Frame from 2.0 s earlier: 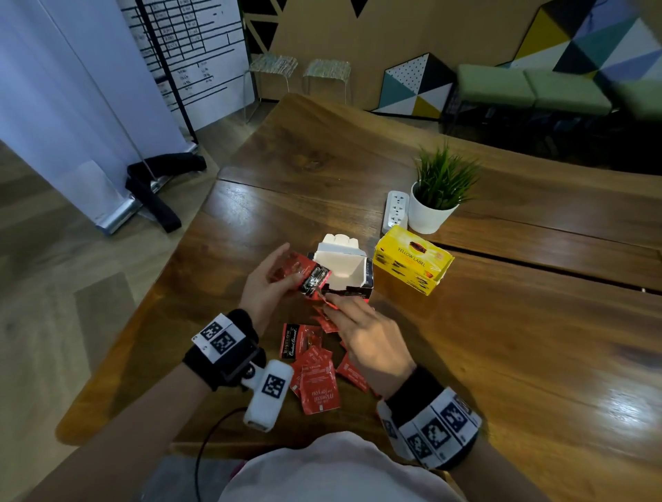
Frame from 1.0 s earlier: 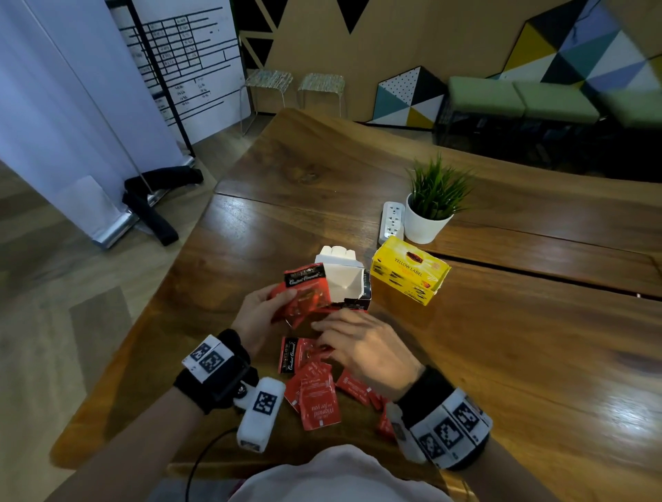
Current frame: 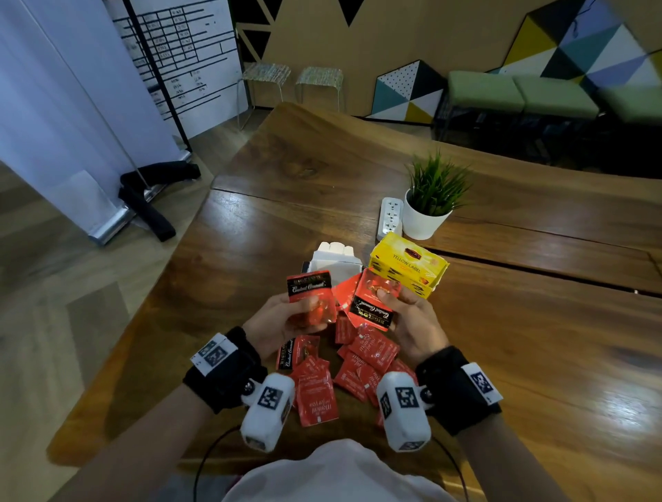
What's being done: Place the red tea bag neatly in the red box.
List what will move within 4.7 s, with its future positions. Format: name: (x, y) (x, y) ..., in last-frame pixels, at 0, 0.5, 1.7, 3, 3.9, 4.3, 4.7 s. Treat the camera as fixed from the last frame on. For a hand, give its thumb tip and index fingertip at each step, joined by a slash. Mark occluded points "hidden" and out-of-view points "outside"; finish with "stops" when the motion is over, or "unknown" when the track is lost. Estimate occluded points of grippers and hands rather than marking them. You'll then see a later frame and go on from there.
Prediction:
red and black tea box: (336, 271) (336, 271) (336, 271) (336, 271) (321, 264) stops
bunch of red tea bags: (311, 299) (310, 302) (336, 290) (323, 289) (315, 280) (313, 274) (313, 271)
left hand: (320, 301)/(326, 296) (318, 308)/(323, 306) (332, 296)/(342, 289) (333, 314)/(330, 278) (304, 294)/(297, 244) (303, 293)/(295, 247) (302, 293)/(298, 252)
right hand: (378, 291)/(374, 281) (360, 318)/(351, 311) (357, 278)/(363, 253) (335, 286)/(325, 276) (312, 277)/(308, 275) (308, 278)/(300, 275) (322, 269)/(318, 261)

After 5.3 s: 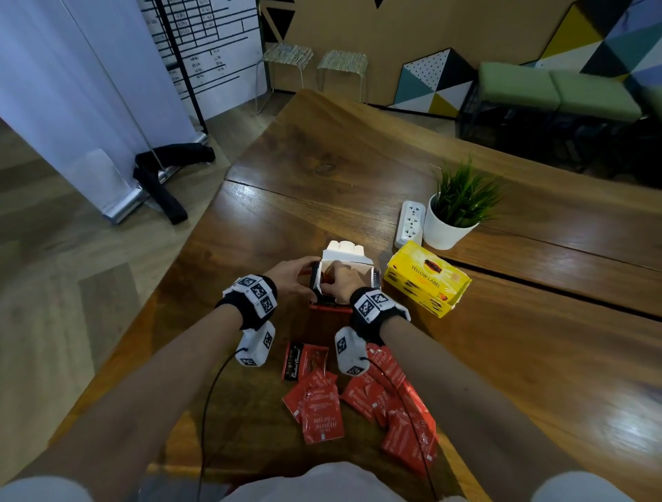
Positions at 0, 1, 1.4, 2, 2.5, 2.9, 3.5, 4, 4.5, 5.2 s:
red and black tea box: (344, 285) (366, 328) stops
bunch of red tea bags: (370, 385) (372, 356) (396, 332) (384, 352) (381, 340) (379, 347) (381, 327) (384, 332) (366, 328) (366, 340)
left hand: (313, 301)/(318, 260) (312, 391)/(309, 357) (320, 351)/(327, 345) (344, 340)/(359, 336) (333, 335)/(347, 315) (352, 337)/(362, 341) (353, 342)/(370, 324) (354, 332)/(360, 301) (366, 324)/(377, 300) (367, 317)/(368, 301)
right hand: (321, 286)/(332, 272) (374, 378)/(392, 341) (402, 335)/(407, 313) (398, 361)/(382, 328) (393, 337)/(395, 316) (380, 328)/(367, 304) (389, 321)/(395, 307) (402, 324)/(410, 308) (377, 331)/(385, 316) (412, 312)/(422, 297)

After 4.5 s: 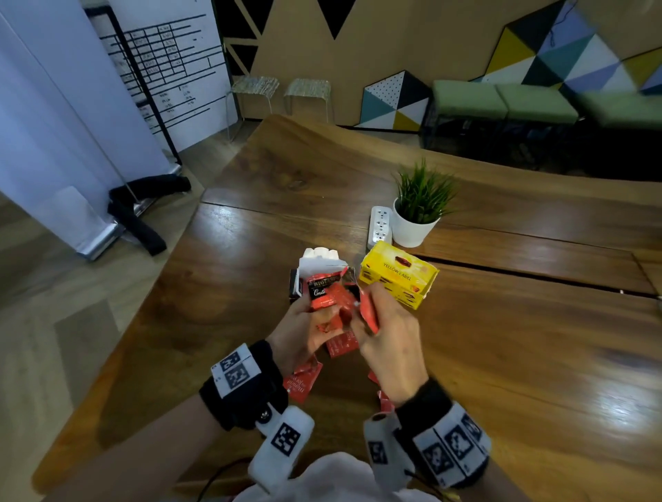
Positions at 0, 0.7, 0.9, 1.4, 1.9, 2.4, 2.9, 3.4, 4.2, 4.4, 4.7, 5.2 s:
bunch of red tea bags: (334, 307) (335, 317) (335, 314) (336, 307) (341, 317) (327, 311) (321, 322) (324, 311) (325, 315) (317, 321) (324, 314) (315, 288)
left hand: (340, 312)/(349, 290) (339, 304)/(341, 293) (340, 303)/(341, 288) (333, 314)/(334, 301) (335, 317)/(331, 303) (340, 307)/(346, 301) (337, 315)/(340, 317) (328, 283)/(328, 298) (338, 342)/(357, 328) (335, 349)/(351, 335) (324, 351)/(311, 289) (309, 318)/(271, 253)
right hand: (349, 315)/(354, 300) (377, 293)/(384, 278) (370, 306)/(379, 284) (354, 299)/(343, 306) (357, 304)/(377, 300) (335, 297)/(347, 273) (319, 348)/(301, 279) (311, 345)/(312, 284) (321, 354)/(309, 308) (318, 365)/(302, 317) (326, 324)/(308, 295) (325, 279)/(309, 272)

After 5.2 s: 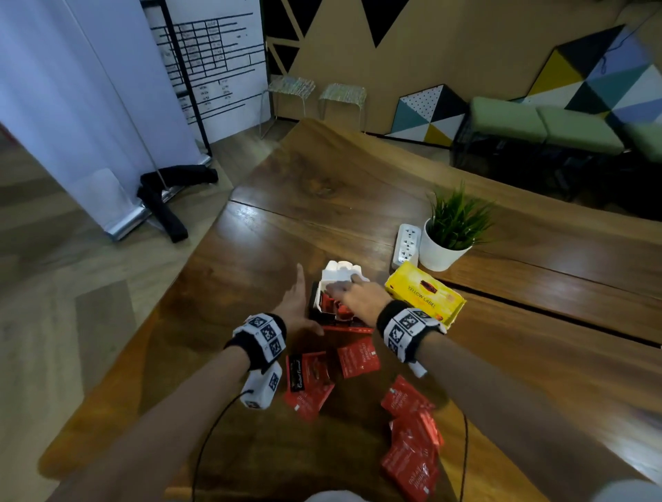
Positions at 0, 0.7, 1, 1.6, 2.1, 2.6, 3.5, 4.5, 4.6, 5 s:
red and black tea box: (342, 305) (348, 302) (361, 317) stops
bunch of red tea bags: (308, 381) (308, 381) (308, 381) (310, 393) (341, 343) (369, 348) (357, 357) (356, 337) (359, 336) (364, 347)
left hand: (327, 335)/(295, 262) (320, 328)/(308, 265) (311, 353)/(296, 329) (306, 402)/(299, 372) (338, 345)/(341, 329) (352, 331)/(357, 320) (358, 352)/(359, 344) (351, 289)/(371, 302) (356, 297)/(369, 302) (356, 287)/(395, 312)
right hand: (348, 297)/(332, 287) (338, 294)/(319, 293) (385, 387)/(377, 356) (402, 443)/(403, 412) (403, 351)/(396, 338) (383, 346)/(383, 331) (425, 373)/(416, 354) (354, 336)/(364, 304) (356, 339)/(366, 309) (385, 344)/(375, 333)

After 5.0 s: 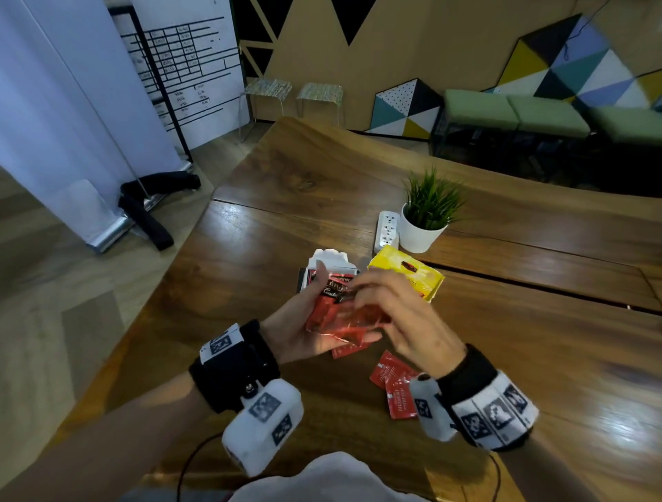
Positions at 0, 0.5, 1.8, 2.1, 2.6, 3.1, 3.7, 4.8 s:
bunch of red tea bags: (341, 311) (337, 316) (331, 282) (324, 284) (319, 295) (330, 286) stops
bunch of red tea bags: (396, 384) (396, 384) (396, 384) (396, 384) (396, 384) (396, 384) (405, 375) (328, 320)
left hand: (333, 260)/(373, 284) (351, 304)/(363, 309) (330, 300)/(302, 254) (315, 312)/(291, 248) (310, 309)/(308, 265) (321, 300)/(318, 288) (350, 352)/(337, 339) (342, 294)/(348, 302)
right hand: (361, 307)/(352, 298) (339, 381)/(342, 274) (344, 275)/(330, 261) (339, 274)/(319, 264) (318, 289)/(309, 284) (395, 309)/(384, 304) (406, 382)/(407, 361) (326, 348)/(334, 289)

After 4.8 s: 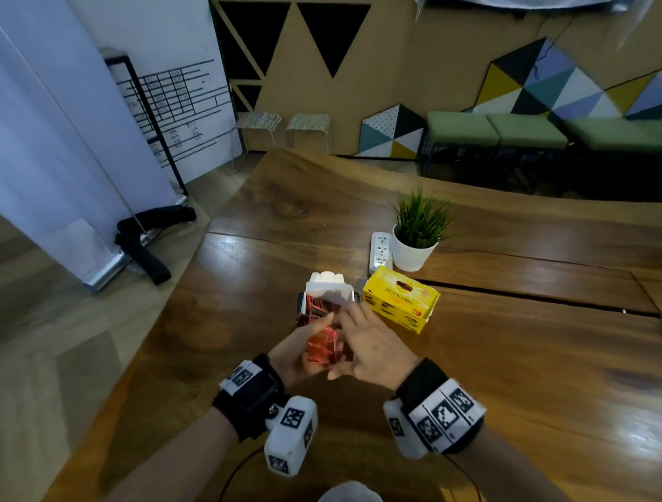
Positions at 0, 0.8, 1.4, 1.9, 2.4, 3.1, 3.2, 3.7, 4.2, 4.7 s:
red and black tea box: (328, 299) (328, 299) (328, 299) (328, 307) (329, 311) (330, 341) (331, 341) (331, 347) (338, 348) (343, 345)
yellow tea box: (400, 298) (400, 298) (400, 298) (400, 298) (400, 298) (400, 298) (400, 298) (400, 298) (394, 296) (349, 308)
bunch of red tea bags: (325, 346) (328, 374) (337, 287) (332, 309) (331, 318) hidden hidden hidden hidden hidden
left hand: (339, 317)/(346, 325) (351, 397)/(363, 381) (315, 315)/(283, 267) (310, 337)/(293, 280) (318, 341)/(312, 290) (309, 370)/(307, 313) (307, 372)/(304, 312) (309, 375)/(312, 311) (314, 375)/(324, 323) (317, 368)/(317, 317)
right hand: (326, 374)/(331, 314) (329, 406)/(307, 349) (351, 278)/(336, 264) (336, 302)/(327, 306) (336, 320)/(326, 318) (354, 287)/(358, 292) (356, 282)/(350, 278) (338, 359)/(338, 357) (414, 318)/(420, 274) (383, 344)/(368, 294)

